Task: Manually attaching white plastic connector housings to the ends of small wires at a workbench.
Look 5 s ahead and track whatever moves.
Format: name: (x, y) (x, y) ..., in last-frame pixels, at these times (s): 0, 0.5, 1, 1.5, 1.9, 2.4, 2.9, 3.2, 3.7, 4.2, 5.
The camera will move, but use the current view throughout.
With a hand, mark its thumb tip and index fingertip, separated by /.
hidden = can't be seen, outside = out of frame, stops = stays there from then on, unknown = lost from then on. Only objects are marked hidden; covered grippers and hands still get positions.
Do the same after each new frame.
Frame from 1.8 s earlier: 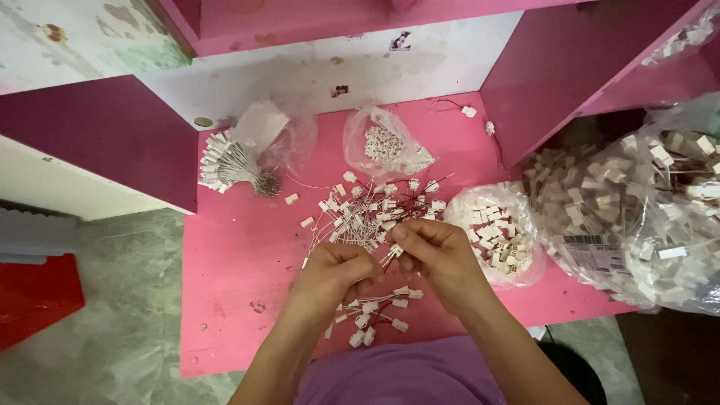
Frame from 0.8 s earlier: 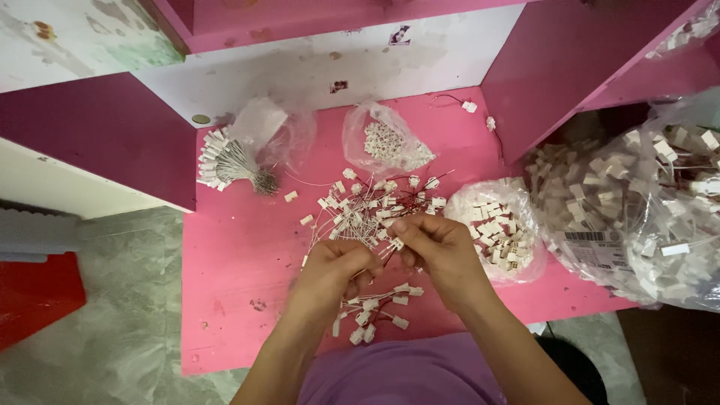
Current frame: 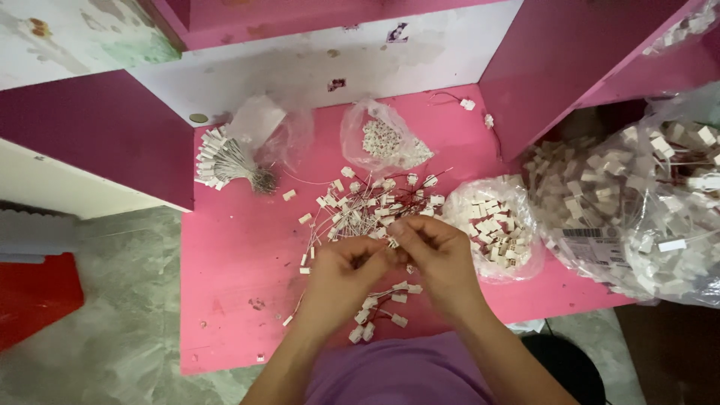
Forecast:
red and white wire assembly with white connectors: (388, 245) (386, 246) (385, 250) (385, 251) (401, 250) (421, 252) (446, 254) (448, 263) (443, 289) (399, 284) (402, 256)
left hand: (386, 257)/(394, 257) (391, 261)/(388, 248) (390, 251)/(384, 249) (391, 251)/(384, 249) (405, 251)/(397, 246) (414, 253)/(412, 251) (416, 257)/(414, 246) (400, 237)/(400, 230) (385, 260)/(385, 252) (406, 252)/(411, 241) (409, 258)/(412, 240)
right hand: (400, 230)/(392, 228) (414, 232)/(405, 223) (400, 240)/(396, 234) (402, 238)/(397, 235) (417, 235)/(406, 240) (435, 240)/(427, 252) (487, 229)/(479, 240) (485, 229)/(477, 242) (457, 245)/(450, 260) (415, 249)/(408, 254) (419, 240)/(415, 241)

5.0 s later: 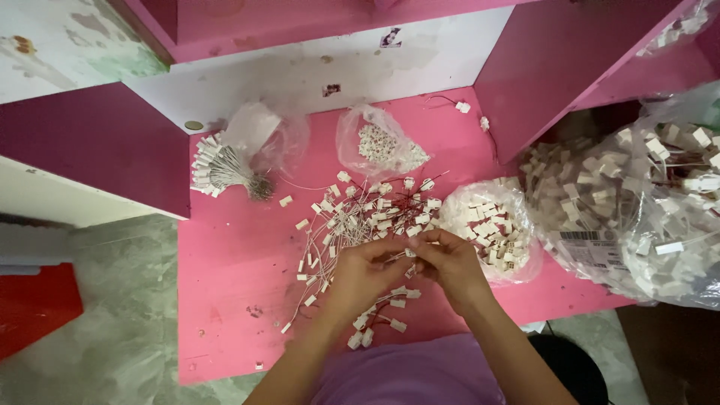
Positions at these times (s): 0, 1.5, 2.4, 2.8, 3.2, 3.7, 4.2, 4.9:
red and white wire assembly with white connectors: (401, 259) (390, 291) (375, 295) stops
handful of white connector housings: hidden hidden hidden (485, 230) (494, 235) (404, 254) (417, 254) (427, 268)
red wire with white connector: hidden hidden hidden hidden (382, 200) (382, 232) (396, 237) (401, 243)
left hand: (407, 261)/(410, 243) (398, 302)/(399, 292) (378, 216)/(378, 209) (379, 218)/(371, 212) (386, 219)/(381, 212) (385, 221)/(382, 224) (381, 215)/(395, 219) (394, 224)/(405, 230)
right hand: (417, 242)/(413, 243) (476, 257)/(485, 211) (474, 242)/(480, 213) (486, 223)/(483, 210) (501, 207)/(486, 209) (393, 226)/(386, 236) (401, 229)/(397, 238) (412, 235)/(399, 240)

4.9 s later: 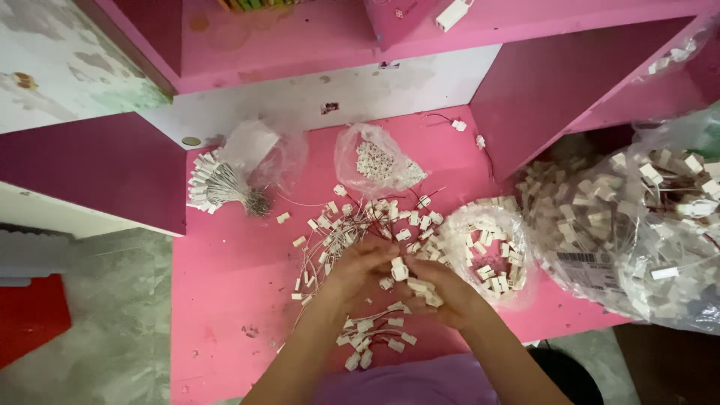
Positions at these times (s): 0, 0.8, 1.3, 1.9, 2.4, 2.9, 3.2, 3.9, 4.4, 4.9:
handful of white connector housings: (425, 292) (457, 277) (459, 272) (433, 283) (443, 299) (446, 284) (449, 284) (447, 283) (444, 290) (463, 306)
red wire with white connector: (399, 267) (395, 304) (405, 288) (400, 287) (402, 288) (405, 288) (406, 290) (393, 299) (406, 292) (417, 311)
left hand: (392, 248)/(403, 253) (414, 268)/(419, 270) (410, 269)/(415, 273) (393, 278)/(394, 281) (391, 283)/(390, 291) (393, 286)/(392, 292) (395, 291)/(389, 296) (405, 284)/(404, 291) (400, 283)/(400, 284) (369, 299)/(372, 291)
right hand: (411, 259)/(398, 263) (432, 252)/(420, 260) (425, 255)/(419, 262) (438, 261)/(417, 256) (424, 277)/(412, 268) (422, 284)/(412, 273) (424, 284)/(414, 272) (419, 289)/(408, 274) (413, 286)/(404, 271) (441, 285)/(435, 285)

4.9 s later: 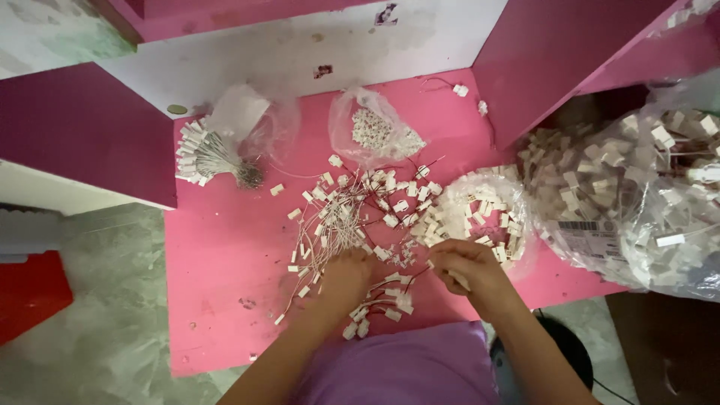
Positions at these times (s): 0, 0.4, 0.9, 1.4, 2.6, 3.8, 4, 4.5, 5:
handful of white connector housings: (458, 278) (430, 288) (462, 283) (443, 282) (438, 268) (446, 276) (442, 279) (397, 269) (412, 288)
red wire with white connector: (412, 283) (387, 302) (423, 301) (414, 285) (415, 256) (408, 293) (405, 294) (364, 293) (401, 326)
white wire with white plug: hidden hidden hidden hidden hidden hidden hidden (362, 240) (372, 251)
left hand: (364, 274)/(368, 266) (377, 262)/(375, 256) (387, 272)/(383, 266) (398, 262)/(393, 256) (415, 257)/(416, 242) (353, 276)/(360, 267) (351, 273)/(357, 264) (370, 261)/(370, 249) (337, 242)/(342, 232)
right hand: (436, 257)/(430, 258) (410, 266)/(403, 266) (443, 264)/(441, 272) (424, 261)/(418, 265) (429, 238)/(433, 252) (436, 246)/(430, 257) (430, 247)/(421, 258) (379, 242)/(373, 253) (384, 270)/(376, 279)

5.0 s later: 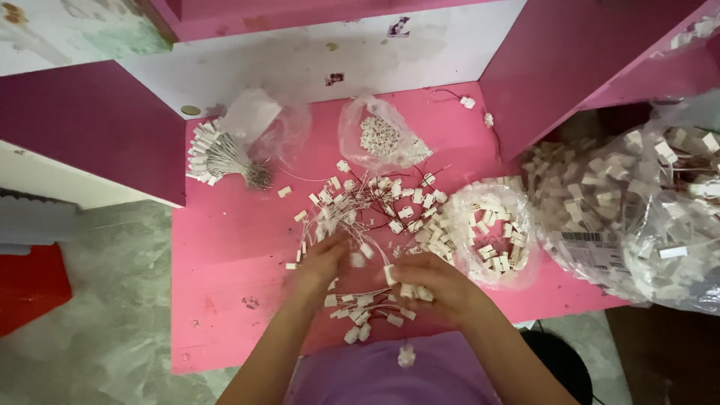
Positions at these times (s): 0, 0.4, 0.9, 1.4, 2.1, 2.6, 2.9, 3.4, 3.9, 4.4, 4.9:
handful of white connector housings: (419, 292) (413, 288) (431, 282) (438, 295) (440, 282) (476, 257) (482, 252) (476, 251) (471, 243) (479, 248) (478, 248)
red wire with white connector: (406, 330) (397, 327) (402, 302) (429, 330) (416, 319) (440, 281) (450, 273) (441, 277) (444, 257) (446, 264) (444, 254)
white wire with white plug: (380, 254) (378, 250) (389, 235) (391, 242) (389, 241) (415, 273) (414, 278) (413, 277) (418, 276) (417, 279) (418, 272)
left hand: (344, 244)/(349, 235) (363, 253)/(375, 254) (345, 237)/(353, 228) (376, 248)/(393, 247) (379, 224)/(392, 225) (423, 250)/(430, 260) (422, 253)/(431, 263) (421, 244)/(430, 251) (433, 251)/(439, 259) (433, 257)/(440, 266) (431, 248)/(435, 255)
right hand: (391, 273)/(382, 282) (388, 272)/(382, 281) (410, 251)/(403, 262) (415, 269)/(405, 283) (408, 278)/(400, 280) (454, 229)/(441, 234) (461, 226)/(445, 228) (454, 224)/(446, 225) (456, 219)/(444, 212) (458, 220)/(448, 226) (464, 217)/(450, 227)

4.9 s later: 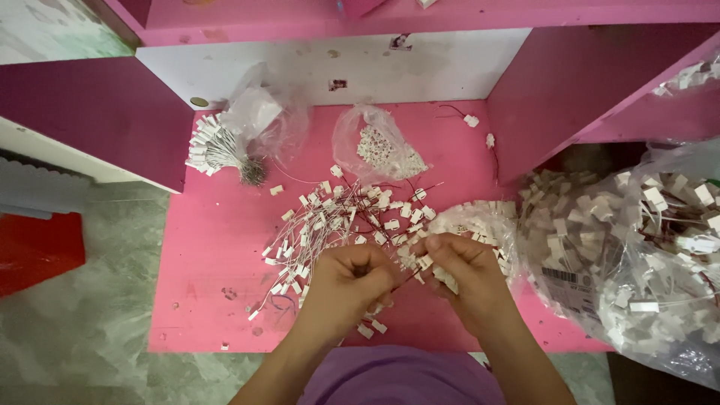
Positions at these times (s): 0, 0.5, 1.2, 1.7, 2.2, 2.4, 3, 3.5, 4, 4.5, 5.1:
handful of white connector housings: (444, 278) (442, 270) (441, 271) (445, 275) (438, 279) (435, 276) (451, 288) (425, 294) (424, 282) (425, 280) (415, 290)
red wire with white connector: (406, 280) (408, 270) (410, 269) (406, 275) (403, 272) (401, 268) (423, 293) (400, 288) (400, 269) (401, 268) (392, 278)
white wire with white plug: (377, 295) (400, 267) (403, 265) (368, 310) (365, 305) (362, 301) (399, 296) (372, 308) (372, 291) (378, 279) (373, 290)
left hand: (391, 273)/(394, 281) (393, 280)/(393, 289) (398, 280)/(397, 285) (397, 274)/(398, 286) (405, 271)/(397, 288) (397, 265)/(391, 280) (368, 263)/(368, 245) (402, 268)/(400, 260) (396, 268)/(402, 254) (396, 274)/(403, 251) (392, 282)/(391, 270)
right hand: (434, 243)/(420, 251) (434, 239)/(420, 250) (433, 242)/(418, 253) (423, 255)/(411, 262) (415, 252)/(403, 255) (413, 252)/(403, 254) (435, 257)/(432, 273) (411, 269)/(400, 269) (412, 256)/(407, 260) (415, 250)/(418, 264) (399, 261)/(401, 276)

